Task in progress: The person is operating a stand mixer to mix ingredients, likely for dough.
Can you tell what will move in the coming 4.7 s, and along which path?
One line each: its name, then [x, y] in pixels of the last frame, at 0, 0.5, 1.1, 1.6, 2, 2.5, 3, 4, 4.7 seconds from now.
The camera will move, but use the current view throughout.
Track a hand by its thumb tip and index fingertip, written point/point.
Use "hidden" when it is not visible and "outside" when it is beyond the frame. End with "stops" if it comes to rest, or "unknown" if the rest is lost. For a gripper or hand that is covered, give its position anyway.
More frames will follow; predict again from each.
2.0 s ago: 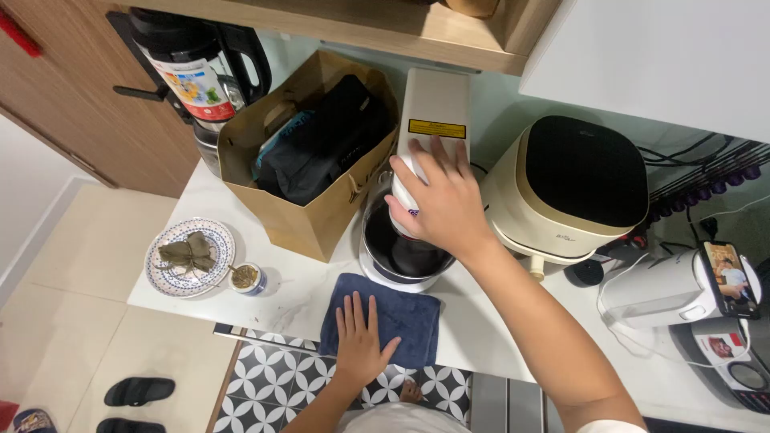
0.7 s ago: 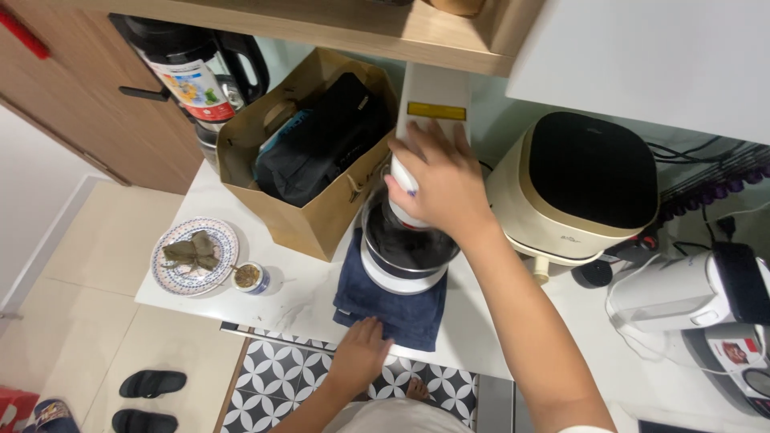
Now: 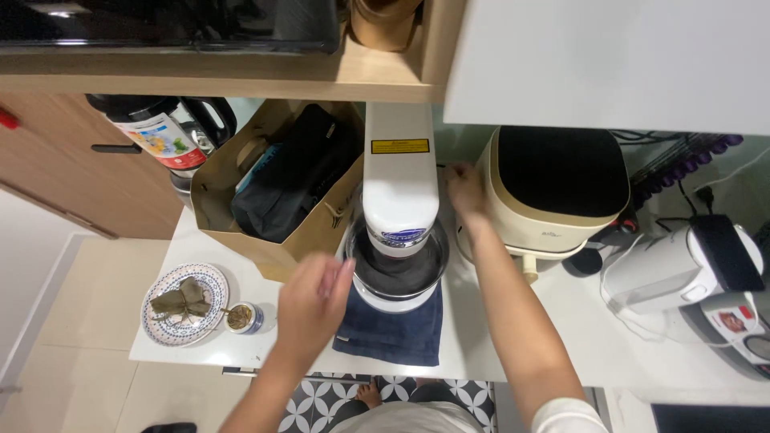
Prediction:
left hand: [352, 265]/[340, 274] [398, 231]/[401, 212] [386, 229]/[395, 207] [377, 225]/[393, 206] [376, 223]/[392, 205] [382, 227]/[396, 208] [387, 231]/[392, 209] [405, 239]/[395, 214] [374, 333]/[351, 305]
right hand: [446, 168]/[442, 172] [415, 177]/[416, 182] [417, 176]/[416, 174] [414, 179]/[410, 177] [415, 173]/[409, 170] [355, 160]/[382, 101] [356, 154]/[381, 103] [355, 157]/[381, 105] [353, 170]/[382, 107]

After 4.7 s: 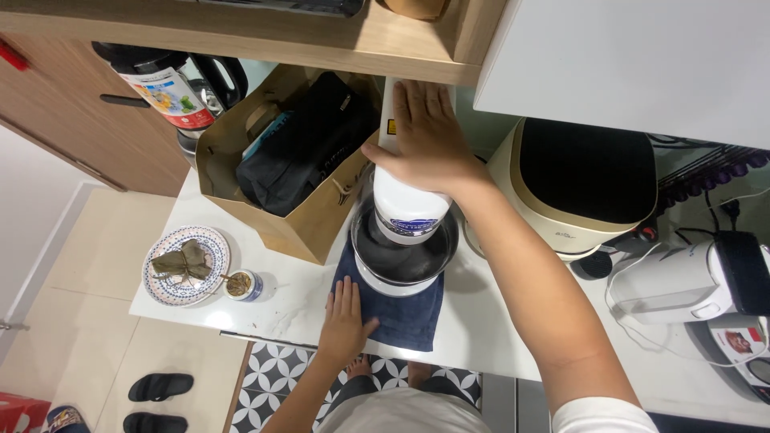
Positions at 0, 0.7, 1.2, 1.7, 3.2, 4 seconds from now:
left hand: [373, 315]/[352, 284] [379, 319]/[355, 283] [378, 319]/[354, 283] [379, 319]/[354, 284] [404, 299]/[354, 261] [403, 299]/[353, 261]
right hand: [365, 147]/[403, 80] [364, 152]/[405, 80] [370, 153]/[406, 81] [370, 152]/[407, 82] [373, 210]/[395, 134] [376, 119]/[416, 68]

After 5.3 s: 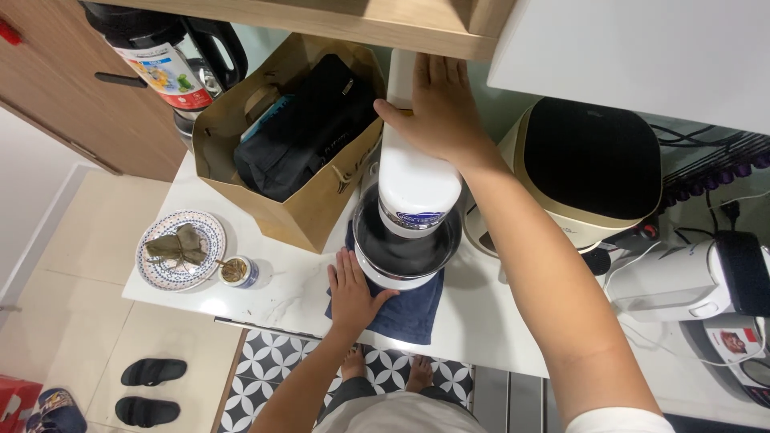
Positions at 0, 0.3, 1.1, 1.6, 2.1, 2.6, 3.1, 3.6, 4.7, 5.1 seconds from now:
right hand: [378, 105]/[427, 38] [399, 98]/[411, 76] [380, 188]/[407, 102] [379, 188]/[408, 102] [382, 188]/[409, 103] [412, 148]/[424, 89] [449, 142]/[448, 132] [431, 164]/[432, 149] [439, 158]/[432, 156] [444, 150]/[436, 148]

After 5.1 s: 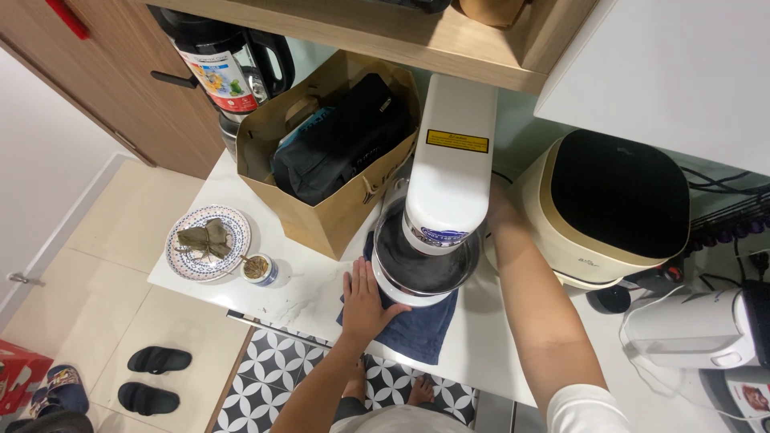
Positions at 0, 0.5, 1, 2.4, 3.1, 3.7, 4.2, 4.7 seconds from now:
right hand: [467, 172]/[459, 168] [463, 182]/[458, 177] [462, 174]/[461, 169] [400, 170]/[443, 106] stops

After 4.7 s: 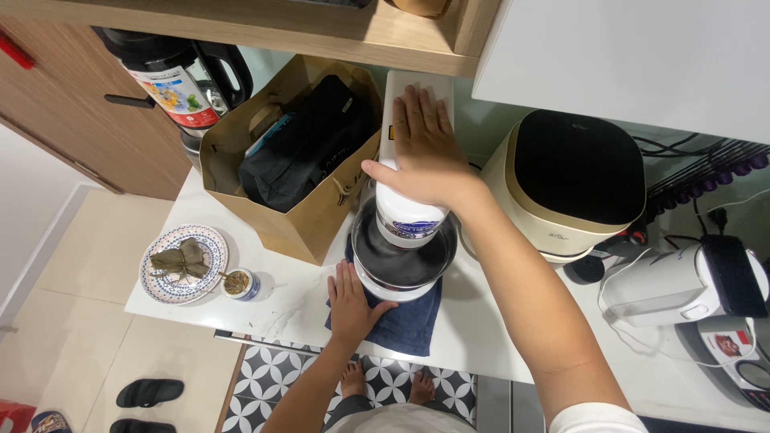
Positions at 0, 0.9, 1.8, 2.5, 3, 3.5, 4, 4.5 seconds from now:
right hand: [368, 164]/[403, 97] [368, 164]/[403, 97] [368, 163]/[404, 97] [442, 165]/[443, 161] [436, 181]/[439, 179] [457, 146]/[447, 144] [381, 191]/[396, 137] [383, 191]/[397, 130]

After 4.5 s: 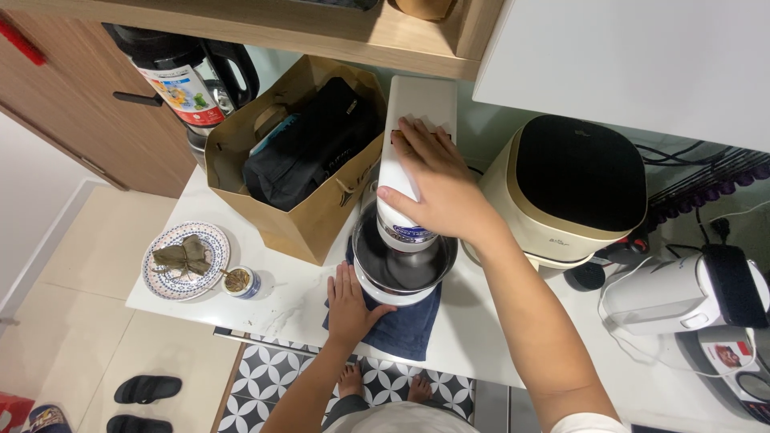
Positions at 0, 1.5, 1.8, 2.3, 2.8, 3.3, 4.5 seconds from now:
right hand: [383, 193]/[399, 133] [460, 192]/[451, 189] [447, 201]/[448, 194] [401, 164]/[406, 152] [383, 179]/[401, 115] [368, 183]/[403, 115] [369, 183]/[402, 115]

